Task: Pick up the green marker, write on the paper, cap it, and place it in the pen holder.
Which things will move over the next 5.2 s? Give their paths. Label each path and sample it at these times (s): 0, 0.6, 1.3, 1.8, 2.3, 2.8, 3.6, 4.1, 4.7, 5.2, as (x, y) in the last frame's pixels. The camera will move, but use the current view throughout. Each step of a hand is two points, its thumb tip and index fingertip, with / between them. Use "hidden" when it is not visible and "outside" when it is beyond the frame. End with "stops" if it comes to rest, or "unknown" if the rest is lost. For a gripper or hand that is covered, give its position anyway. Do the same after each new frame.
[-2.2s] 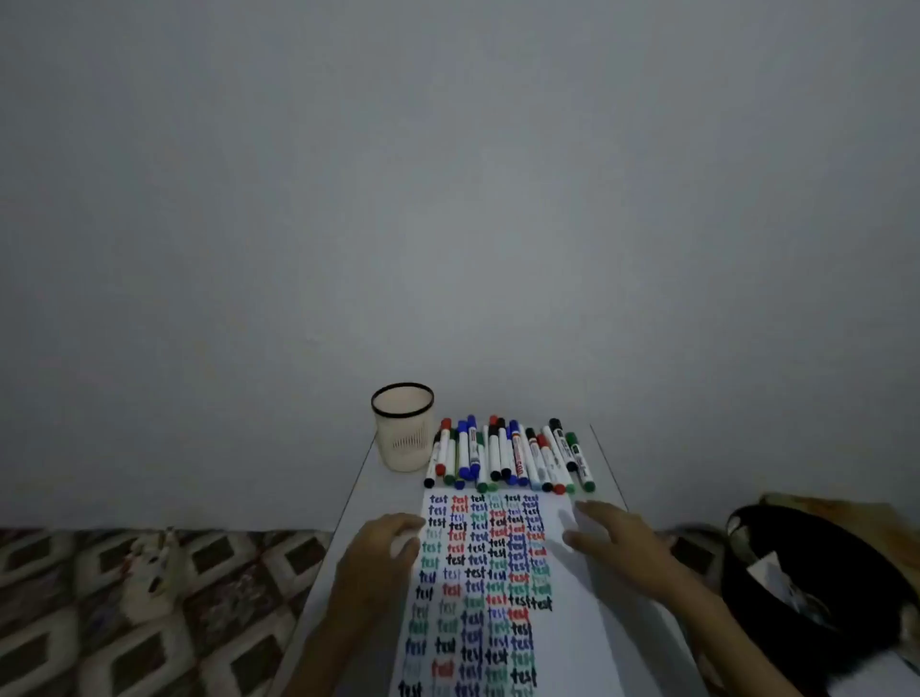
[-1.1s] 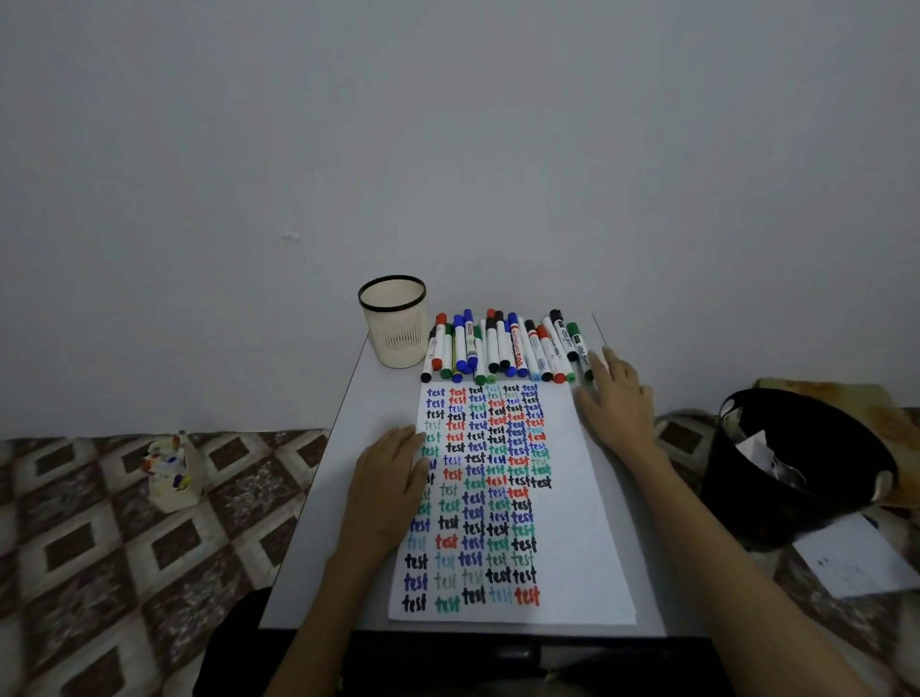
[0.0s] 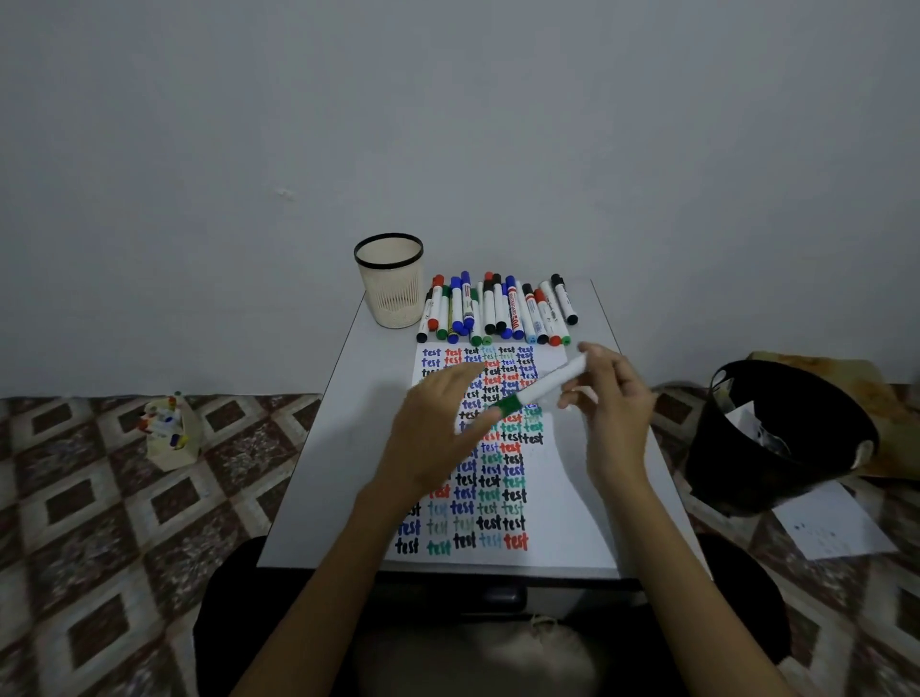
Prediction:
white marker with green cap: (545, 385) (539, 388) (568, 408) (573, 409) (569, 411) (573, 409) (576, 408) (599, 403) (539, 417) (498, 432)
left hand: (499, 405)/(485, 362) (524, 411)/(527, 432) (449, 436)/(459, 425) (448, 438)/(458, 426) (448, 439)/(458, 426) (448, 438)/(458, 425) (447, 438)/(457, 426) (422, 463)/(452, 426) (459, 445)/(458, 419) (462, 445)/(460, 412)
right hand: (592, 356)/(576, 349) (523, 377)/(515, 399) (525, 403)/(537, 400) (526, 419)/(548, 423) (526, 421)/(544, 421) (532, 424)/(549, 425) (541, 421)/(558, 420) (547, 407)/(569, 412) (535, 416)/(538, 409) (498, 442)/(497, 423)

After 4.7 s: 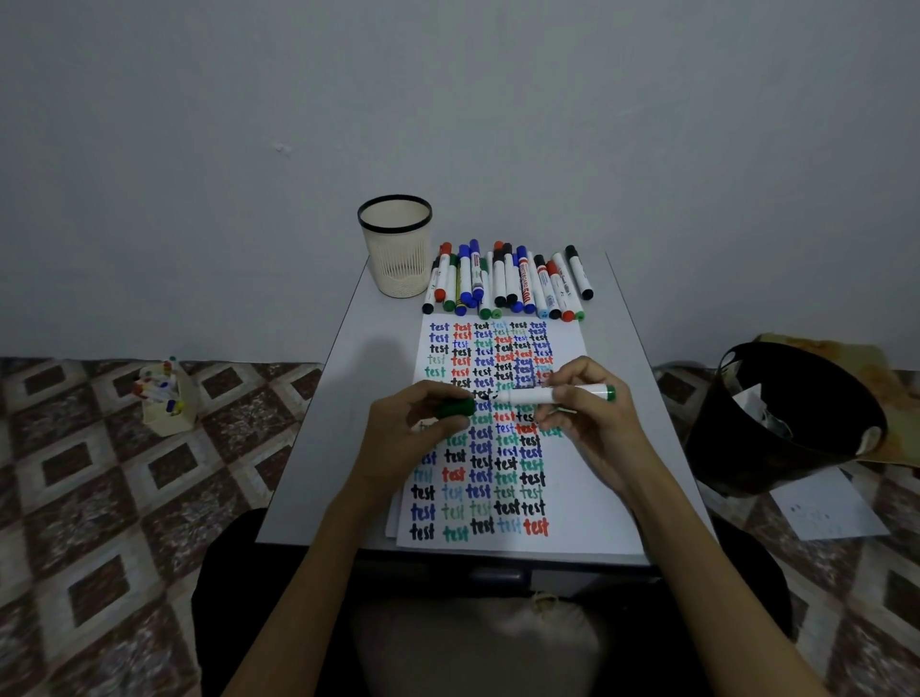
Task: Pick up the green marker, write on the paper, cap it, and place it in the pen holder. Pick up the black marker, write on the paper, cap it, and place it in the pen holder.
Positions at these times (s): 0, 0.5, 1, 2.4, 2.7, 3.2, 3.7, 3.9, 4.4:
white marker with green cap: (555, 395) (510, 410) (492, 411) (405, 211) (401, 215) (395, 221) stops
white marker with black cap: (579, 272) (579, 272) (579, 272) (579, 272) (579, 272) (591, 273) (577, 288) (498, 369) (518, 380)
left hand: (468, 422)/(467, 395) (471, 422)/(469, 387) (464, 419)/(465, 392) (405, 386)/(384, 349) (404, 387)/(385, 354) (404, 387)/(385, 353) (404, 388)/(386, 355) (435, 390)/(420, 350) (490, 402)/(498, 401)
right hand: (549, 394)/(552, 387) (508, 419)/(508, 400) (492, 412)/(493, 409) (401, 210)/(419, 209) (412, 197)/(432, 198) (596, 285)/(600, 277) (602, 299)/(602, 291) (532, 342)/(518, 347) (491, 380)/(489, 401)

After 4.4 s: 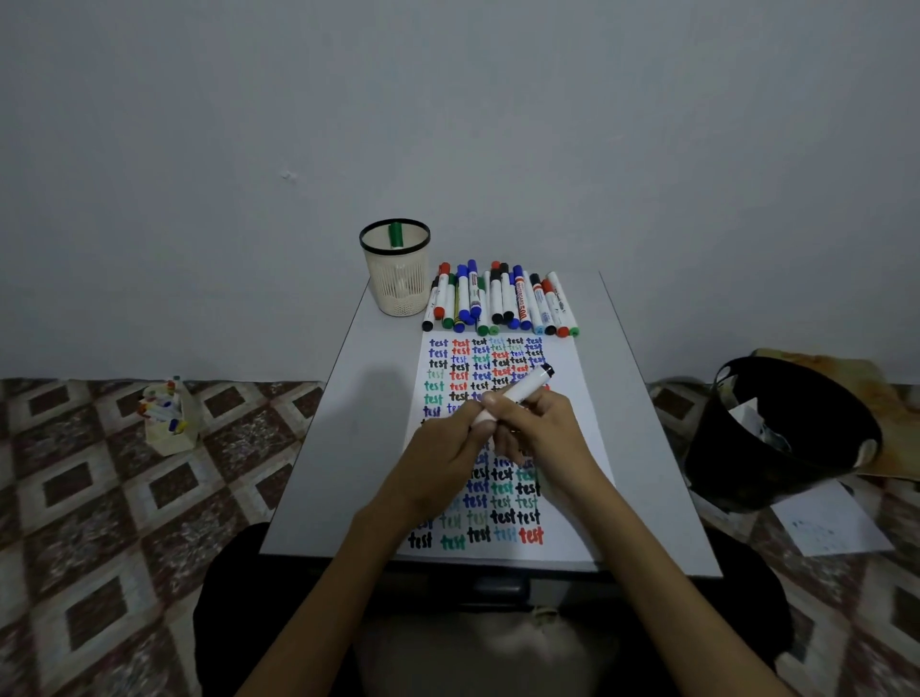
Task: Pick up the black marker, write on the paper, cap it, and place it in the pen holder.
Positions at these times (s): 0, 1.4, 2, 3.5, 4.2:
white marker with black cap: (515, 394) (596, 413) (593, 413) (600, 409) (538, 418)
left hand: (488, 415)/(495, 415) (442, 436)/(450, 427) (442, 438)/(450, 428) (441, 437)/(448, 428) (437, 433)/(446, 415)
right hand: (488, 393)/(486, 414) (541, 428)/(562, 430) (544, 434)/(562, 433) (554, 428)/(575, 432) (537, 418)/(536, 408)

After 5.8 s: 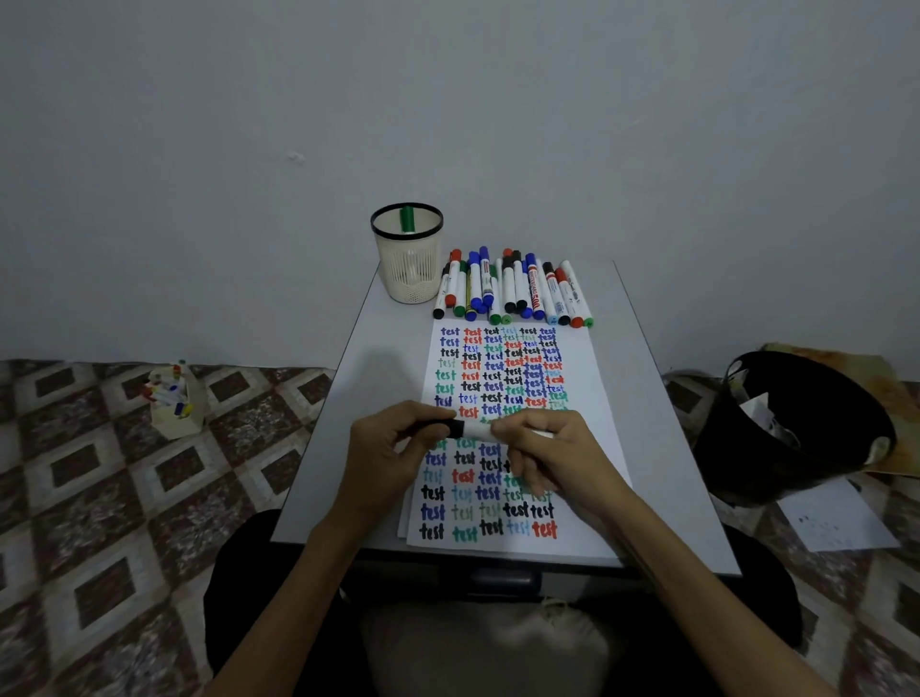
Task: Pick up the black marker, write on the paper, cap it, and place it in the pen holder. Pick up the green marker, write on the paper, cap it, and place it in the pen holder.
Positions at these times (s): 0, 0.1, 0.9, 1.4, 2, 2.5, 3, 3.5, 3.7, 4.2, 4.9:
white marker with black cap: (496, 430) (495, 424) (459, 194) (411, 212) (417, 226) stops
long white marker with green ends: (578, 292) (578, 292) (578, 292) (578, 292) (568, 273) (592, 285) (543, 367) (532, 385) (539, 385) (619, 411) (639, 413)
left hand: (441, 426)/(447, 411) (444, 420)/(451, 403) (411, 402)/(400, 379) (411, 400)/(400, 377) (411, 402)/(399, 375) (412, 400)/(401, 376) (427, 394)/(426, 369) (494, 413)/(500, 417) (503, 414)/(506, 414) (415, 423)/(434, 397) (431, 429)/(431, 412)
right hand: (497, 425)/(491, 436) (495, 426)/(489, 426) (454, 210)/(462, 207) (412, 219)/(429, 216) (576, 276)/(580, 267) (607, 288)/(612, 294) (583, 341)/(563, 350) (491, 397)/(496, 404) (498, 395)/(506, 397) (557, 406)/(572, 399) (567, 426)/(588, 430)

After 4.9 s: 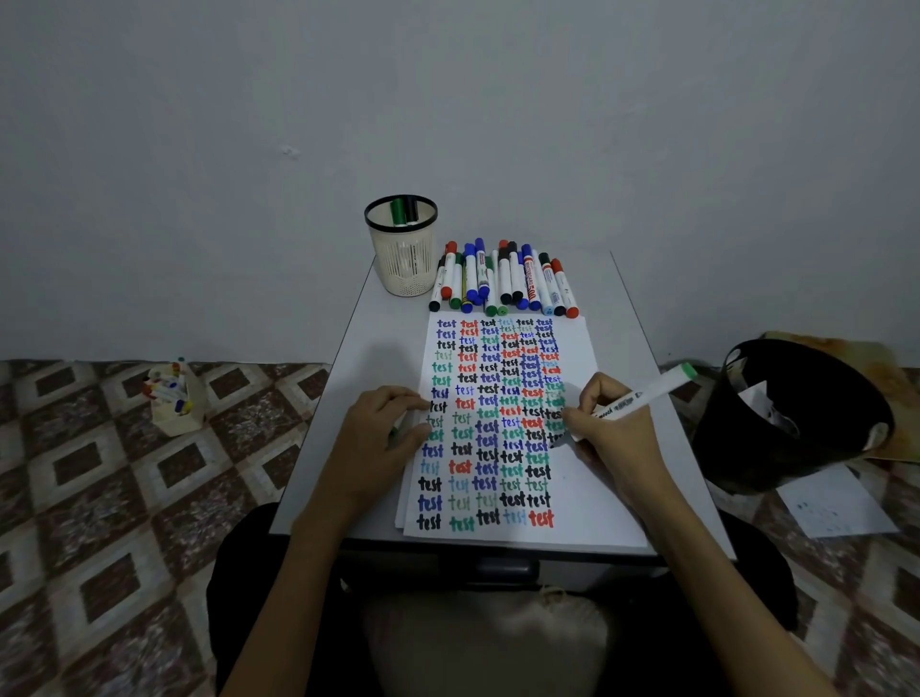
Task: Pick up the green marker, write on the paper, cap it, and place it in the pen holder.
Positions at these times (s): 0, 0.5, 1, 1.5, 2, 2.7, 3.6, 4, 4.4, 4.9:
long white marker with green ends: (634, 401) (630, 404) (638, 401) (634, 401) (645, 401) (648, 400) (656, 400) (565, 400) (539, 414) (524, 407)
left hand: (427, 420)/(427, 404) (430, 422)/(428, 404) (428, 423)/(427, 402) (428, 423)/(427, 402) (429, 422)/(427, 403) (429, 424)/(426, 404) (412, 426)/(397, 386) (419, 417)/(420, 393) (444, 423)/(450, 396) (447, 410)/(453, 390)
right hand: (563, 415)/(584, 419) (562, 414)/(586, 423) (570, 418)/(590, 424) (567, 420)/(589, 425) (576, 420)/(596, 425) (578, 417)/(600, 421) (581, 380)/(607, 389) (535, 398)/(537, 386) (526, 413)/(530, 404) (512, 406)/(522, 403)

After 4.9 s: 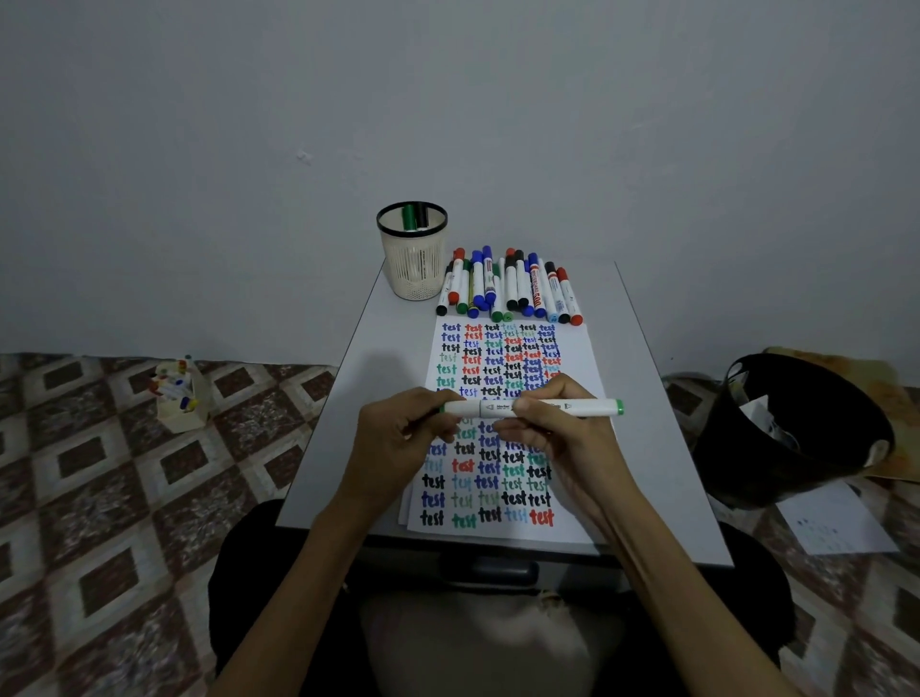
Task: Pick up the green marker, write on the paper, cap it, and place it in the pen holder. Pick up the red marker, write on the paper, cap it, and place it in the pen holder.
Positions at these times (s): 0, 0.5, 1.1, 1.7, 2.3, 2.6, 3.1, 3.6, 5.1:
long white marker with green ends: (529, 408) (465, 391) (451, 190) (421, 212) (435, 217) stops
white marker with red cap: (569, 296) (569, 296) (569, 296) (569, 296) (568, 289) (573, 288) (515, 361) (536, 383) (625, 419)
left hand: (453, 411)/(459, 392) (410, 389)/(419, 366) (417, 393)/(407, 363) (419, 392)/(407, 364) (419, 393)/(407, 363) (419, 393)/(406, 364) (455, 388)/(432, 336) (512, 406)/(525, 398) (441, 434)/(448, 413)
right hand: (516, 409)/(526, 405) (490, 401)/(494, 385) (451, 193)/(460, 191) (422, 217)/(433, 218) (580, 300)/(582, 298) (578, 299)/(585, 307) (538, 364)/(535, 348) (508, 386)/(517, 388) (560, 411)/(588, 425)

